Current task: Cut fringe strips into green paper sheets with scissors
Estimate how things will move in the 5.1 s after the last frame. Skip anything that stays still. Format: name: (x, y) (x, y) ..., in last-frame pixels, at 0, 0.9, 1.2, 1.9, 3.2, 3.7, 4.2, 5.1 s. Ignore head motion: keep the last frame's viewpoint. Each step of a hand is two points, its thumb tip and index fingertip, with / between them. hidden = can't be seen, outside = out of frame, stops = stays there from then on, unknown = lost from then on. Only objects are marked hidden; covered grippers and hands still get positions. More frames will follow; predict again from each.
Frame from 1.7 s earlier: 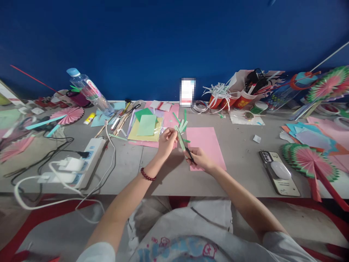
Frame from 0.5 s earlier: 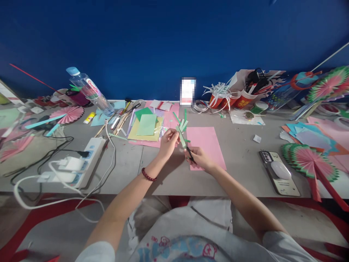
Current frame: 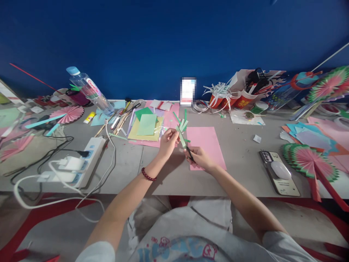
black-handled scissors: (189, 151) (214, 134) (222, 132) (216, 131) (212, 136) stops
long light green paper strip: (182, 140) (182, 146) (182, 159) stops
left hand: (179, 132)/(177, 137) (179, 132)/(177, 136) (186, 142)/(184, 145) (179, 144)/(179, 141) (145, 119)/(145, 121) (177, 135)/(177, 134) (176, 137)/(176, 137) (176, 140)/(173, 143)
right hand: (182, 150)/(188, 158) (210, 136)/(212, 140) (220, 136)/(222, 136) (215, 136)/(215, 134) (203, 139)/(200, 139) (186, 133)/(184, 136) (186, 132)/(183, 133) (161, 124)/(155, 124)

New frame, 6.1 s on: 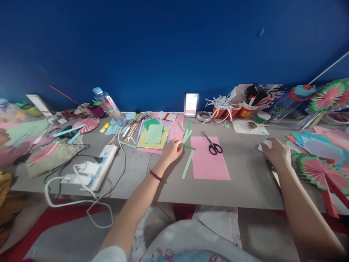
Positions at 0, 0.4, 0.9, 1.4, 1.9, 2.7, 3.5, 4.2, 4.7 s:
smartphone in patterned case: (274, 175) (274, 175) (283, 177) (295, 175) (295, 157) (286, 158) (284, 160) stops
left hand: (181, 147)/(182, 144) (181, 147)/(182, 145) (181, 147)/(182, 145) (194, 159)/(191, 147) (190, 157)/(191, 149) stops
right hand: (260, 143)/(264, 140) (260, 148)/(270, 141) (285, 188)/(288, 174) (313, 179)/(303, 177) (279, 166)/(293, 156) (271, 168)/(289, 159) (270, 168)/(286, 159) (273, 171)/(289, 159) (285, 172)/(287, 160)

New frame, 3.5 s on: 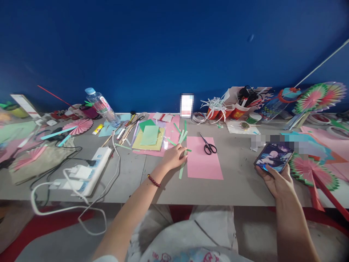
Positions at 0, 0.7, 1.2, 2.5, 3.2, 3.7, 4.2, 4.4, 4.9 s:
smartphone in patterned case: (274, 158) (276, 158) (275, 159) (280, 161) (280, 164) (287, 164) (227, 165) (186, 155) (155, 108)
left hand: (186, 156)/(188, 151) (186, 156)/(187, 151) (186, 156)/(188, 150) (186, 156)/(188, 151) (186, 156)/(187, 151) (184, 153)/(186, 150) (188, 147)/(198, 149) (173, 145)/(181, 144) (149, 104)/(152, 104)
right hand: (263, 166)/(278, 158) (266, 169)/(280, 157) (276, 170)/(278, 159) (290, 168)/(285, 159) (298, 162)/(287, 158) (297, 167)/(295, 159) (230, 155)/(225, 155) (188, 145)/(182, 147) (187, 139)/(179, 139)

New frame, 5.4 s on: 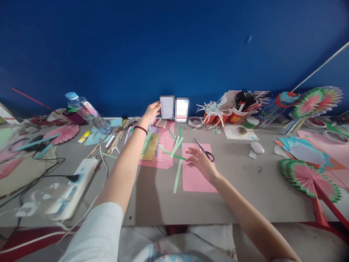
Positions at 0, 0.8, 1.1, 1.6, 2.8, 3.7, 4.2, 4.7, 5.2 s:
left hand: (162, 104)/(164, 103) (164, 106)/(165, 104) (162, 105)/(162, 103) (159, 105)/(159, 104) (157, 110)/(159, 115) (158, 109)/(160, 111) (156, 112)/(158, 114) (160, 112)/(160, 116) (159, 112)/(156, 111)
right hand: (199, 149)/(189, 149) (200, 150)/(191, 150) (200, 150)/(190, 151) (199, 151)/(190, 153) (197, 152)/(195, 152) (182, 173)/(177, 164) stops

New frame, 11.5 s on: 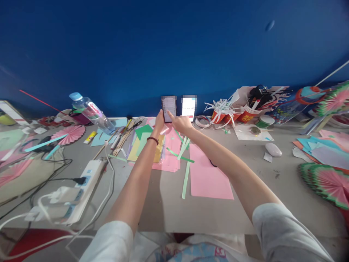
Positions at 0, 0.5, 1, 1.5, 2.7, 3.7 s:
smartphone in patterned case: hidden (169, 109) (166, 106) (164, 107) (158, 114) (161, 115)
right hand: (175, 121)/(169, 108) (173, 119)/(178, 109) (161, 112)/(172, 109) (162, 115)/(170, 107) (161, 116)/(156, 108) (215, 159)/(214, 152)

